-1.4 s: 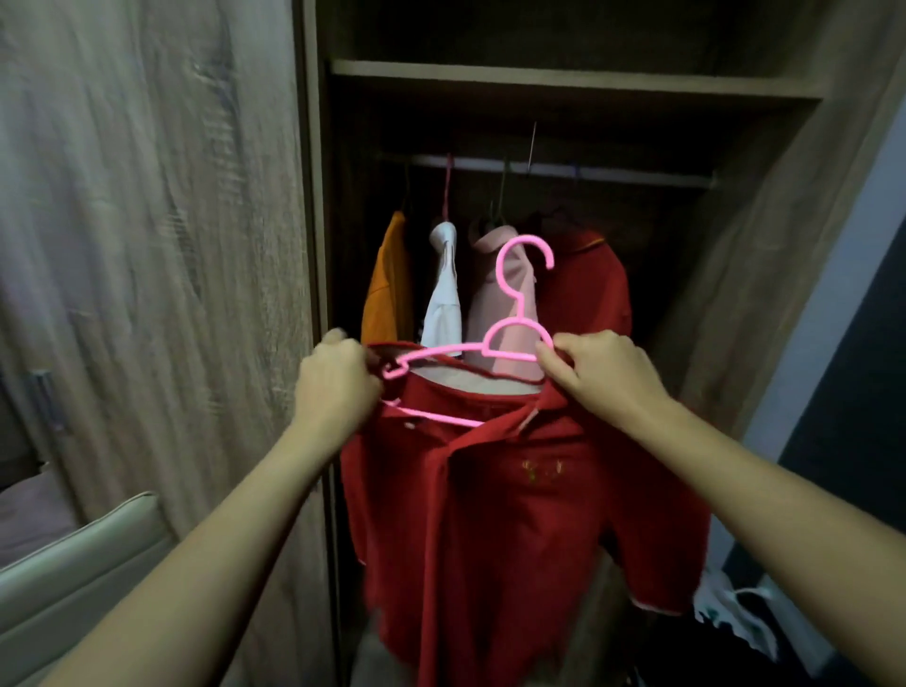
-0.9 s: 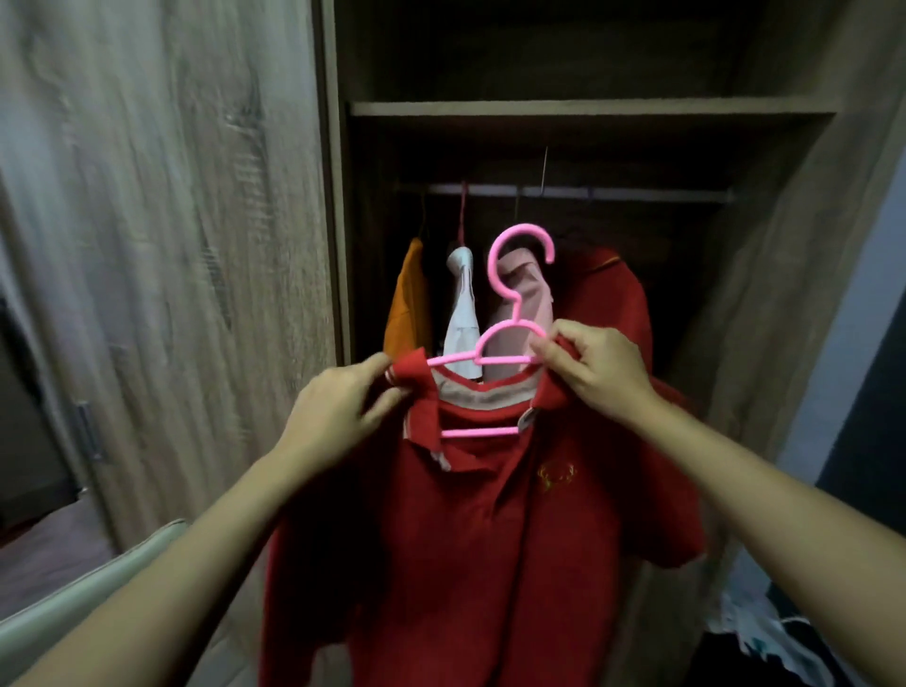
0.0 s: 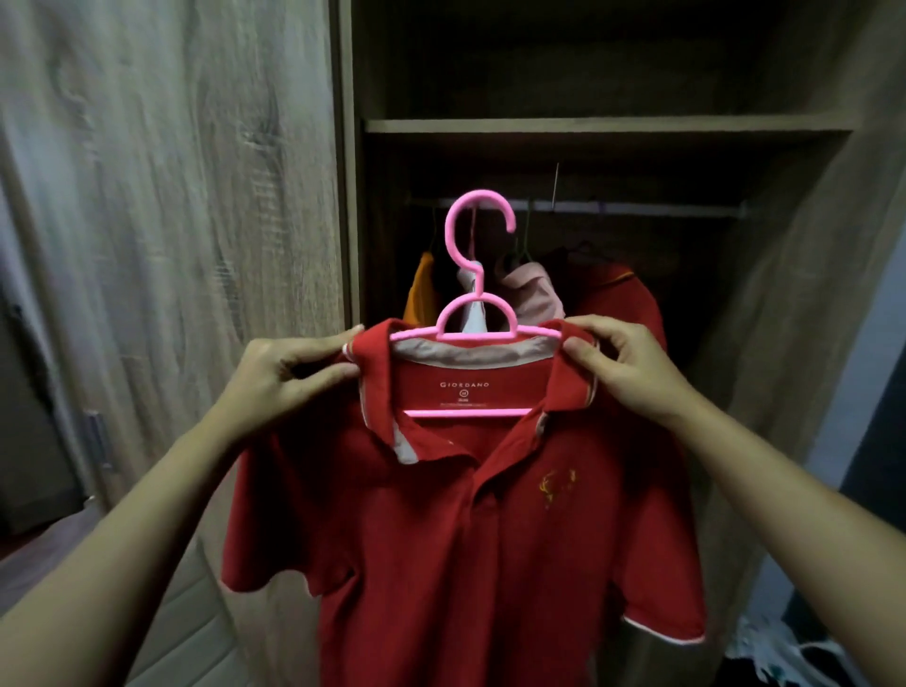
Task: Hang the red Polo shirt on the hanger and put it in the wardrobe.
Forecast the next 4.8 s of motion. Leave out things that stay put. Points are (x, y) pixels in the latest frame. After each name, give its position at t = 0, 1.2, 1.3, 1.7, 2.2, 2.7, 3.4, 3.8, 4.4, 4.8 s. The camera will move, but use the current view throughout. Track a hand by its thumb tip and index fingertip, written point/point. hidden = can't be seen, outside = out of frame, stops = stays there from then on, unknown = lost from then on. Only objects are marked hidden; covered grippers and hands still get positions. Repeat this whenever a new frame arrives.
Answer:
red polo shirt with white trim: (470, 545) (448, 563) (453, 581) (539, 602) (721, 552) (781, 504) (702, 390) stops
pink plastic hanger: (476, 334) (471, 358) (521, 374) (636, 374) (713, 375) (777, 374) (688, 237) (671, 249) (681, 203) (681, 203)
red shirt with yellow collar trim: (616, 297) (616, 297) (616, 297) (616, 297) (632, 382) (632, 398) (634, 393) (641, 377) (627, 373) (627, 373)
left hand: (359, 365)/(366, 324) (357, 397)/(353, 392) (428, 419)/(402, 418) (595, 418)/(546, 393) (652, 318)/(638, 317) (631, 319)/(635, 300) (650, 312)/(639, 281) (648, 316)/(639, 284) (613, 270)/(595, 252) (429, 369)/(412, 351)
right hand: (560, 344)/(549, 325) (579, 377)/(592, 367) (516, 358)/(514, 361) (600, 372)/(591, 389) (691, 386)/(675, 398) (763, 401)/(739, 377) (681, 265)/(684, 253) (664, 281)/(664, 273) (646, 228)/(647, 205) (447, 329)/(435, 309)

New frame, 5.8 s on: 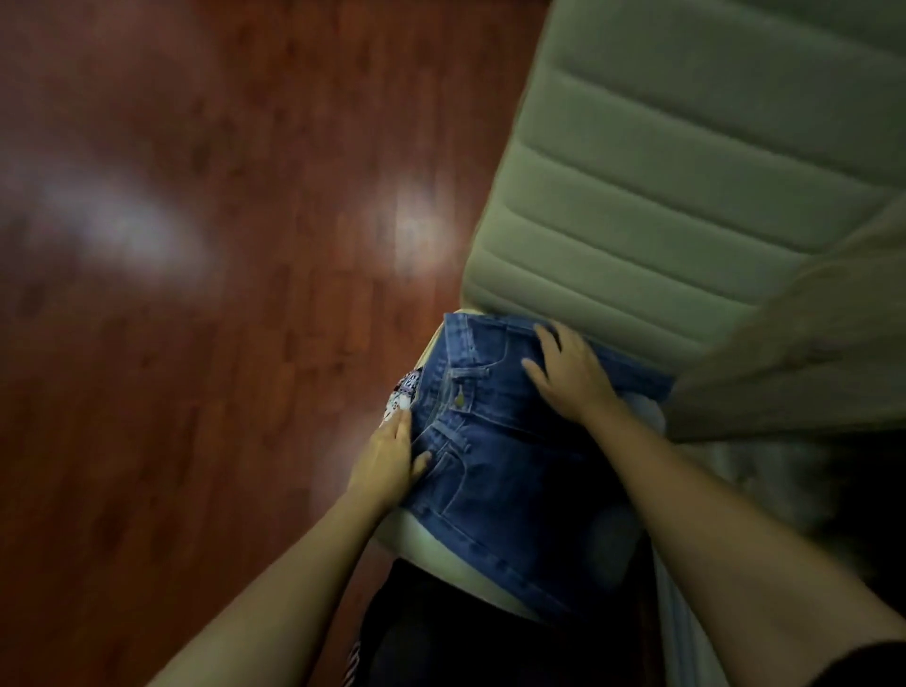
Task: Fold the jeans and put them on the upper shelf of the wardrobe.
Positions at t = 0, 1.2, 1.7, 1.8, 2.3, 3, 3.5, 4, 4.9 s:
blue jeans: (524, 460) outside hidden hidden hidden hidden hidden hidden hidden
left hand: (430, 448)/(406, 402) (855, 517)/(899, 470) unknown
right hand: (526, 356)/(542, 322) outside unknown

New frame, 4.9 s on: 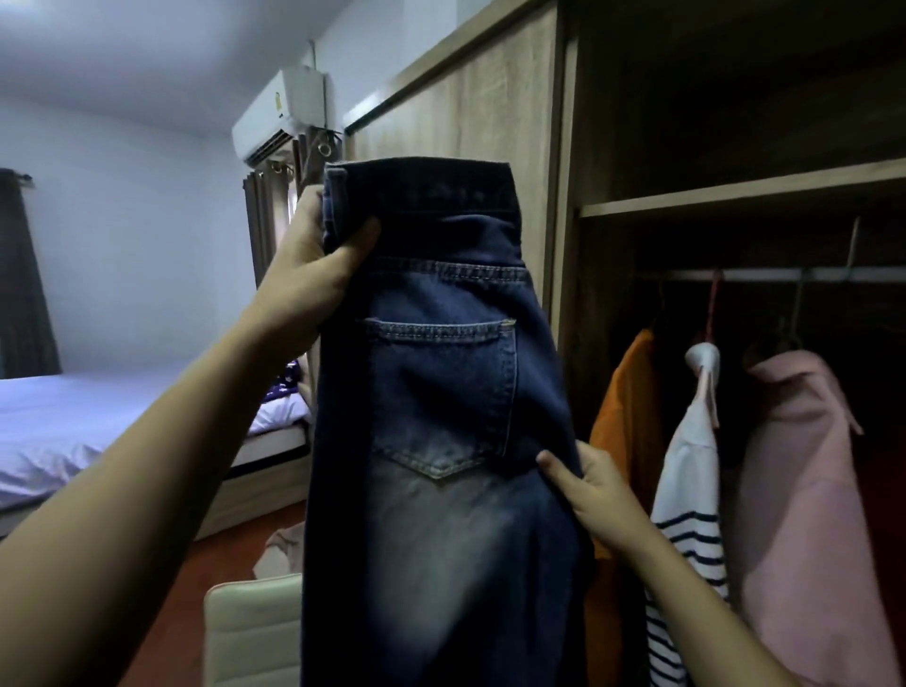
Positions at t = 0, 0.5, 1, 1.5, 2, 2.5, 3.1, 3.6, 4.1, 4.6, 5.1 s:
blue jeans: (439, 475) (465, 525) (469, 578) (443, 562) (439, 533) (405, 545) (418, 620) (388, 653) (367, 649) (362, 636) (366, 647)
right hand: (532, 455)/(525, 459) (531, 397)/(515, 403) (565, 444)/(553, 447) (564, 487)/(555, 394) (579, 429)/(576, 381) (490, 499)/(497, 476) (492, 432)/(486, 435) (502, 563)/(480, 503) (472, 508)/(480, 556) (484, 485)/(472, 472) (471, 598)/(432, 600)

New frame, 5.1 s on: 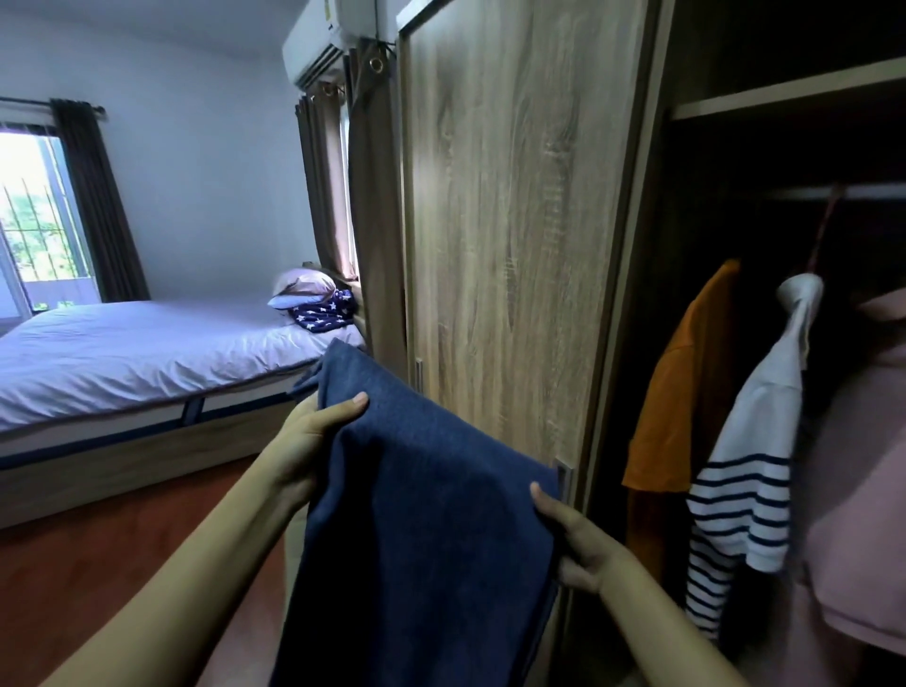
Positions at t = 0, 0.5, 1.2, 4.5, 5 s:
blue jeans: (425, 538) (445, 539) (459, 528) (443, 484) (418, 424)
left hand: (381, 404)/(381, 388) (364, 380)/(359, 371) (356, 441)/(339, 323) (343, 346)/(341, 334) (336, 268)/(345, 275)
right hand: (525, 507)/(485, 507) (548, 450)/(517, 444) (574, 397)/(539, 374) (590, 335)/(578, 367) (532, 434)/(533, 415)

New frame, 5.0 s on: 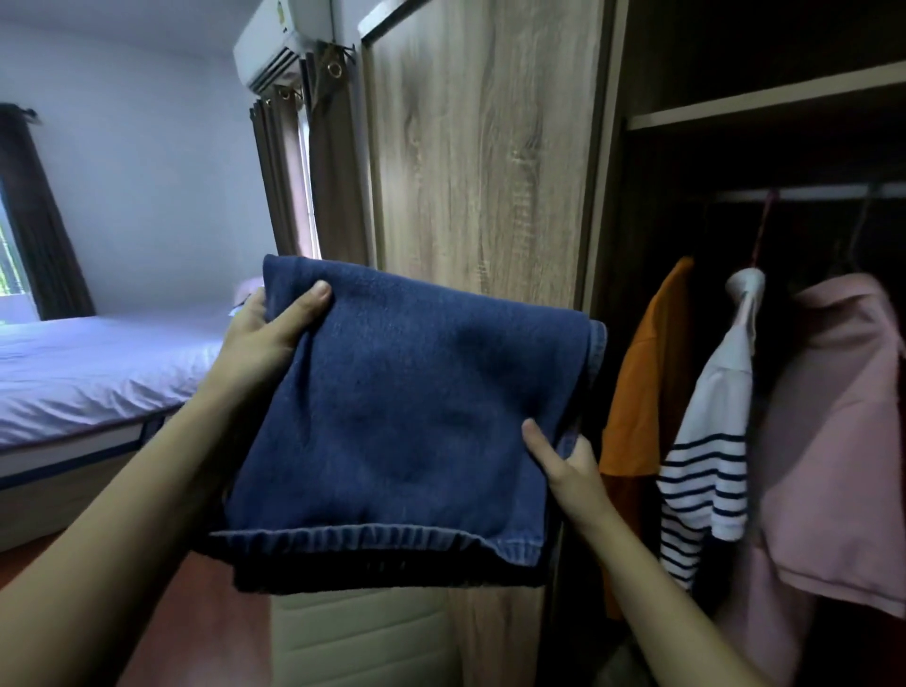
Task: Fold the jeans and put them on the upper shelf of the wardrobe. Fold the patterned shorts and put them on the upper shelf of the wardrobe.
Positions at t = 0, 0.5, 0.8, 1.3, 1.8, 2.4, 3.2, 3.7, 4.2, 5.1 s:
blue jeans: (411, 425) (549, 409) (775, 299) outside outside outside outside hidden hidden hidden
left hand: (323, 278)/(330, 284) (495, 393)/(481, 347) (655, 293)/(629, 248) outside outside outside outside (536, 500)/(522, 460) outside outside
right hand: (517, 428)/(516, 410) (702, 369)/(694, 354) outside outside outside outside outside (561, 501)/(573, 455) outside outside

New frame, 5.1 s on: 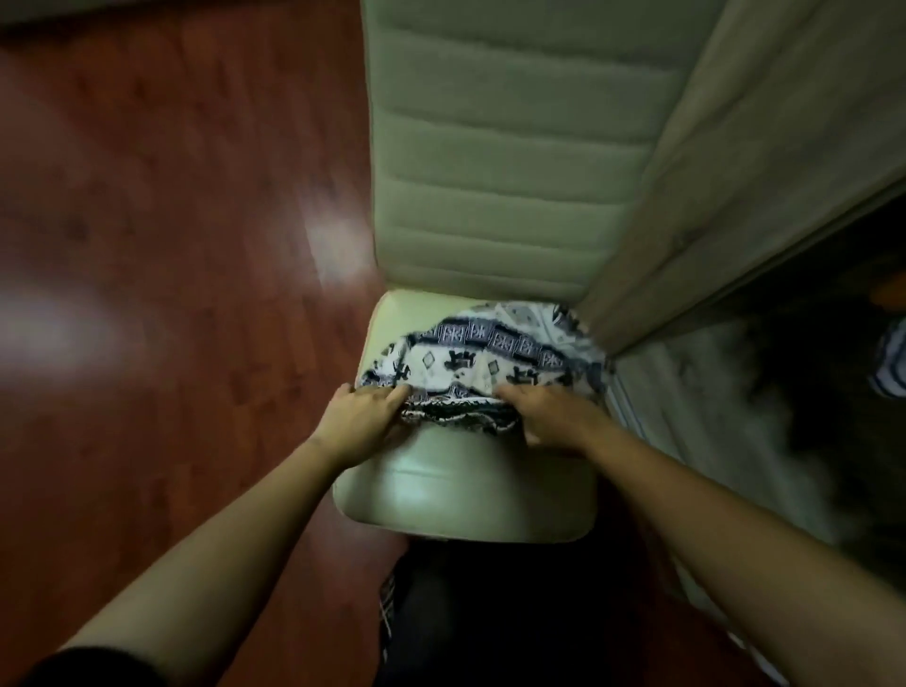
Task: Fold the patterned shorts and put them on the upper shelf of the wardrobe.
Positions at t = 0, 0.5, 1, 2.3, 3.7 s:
black and white patterned shorts: (474, 365) (648, 292) hidden hidden hidden

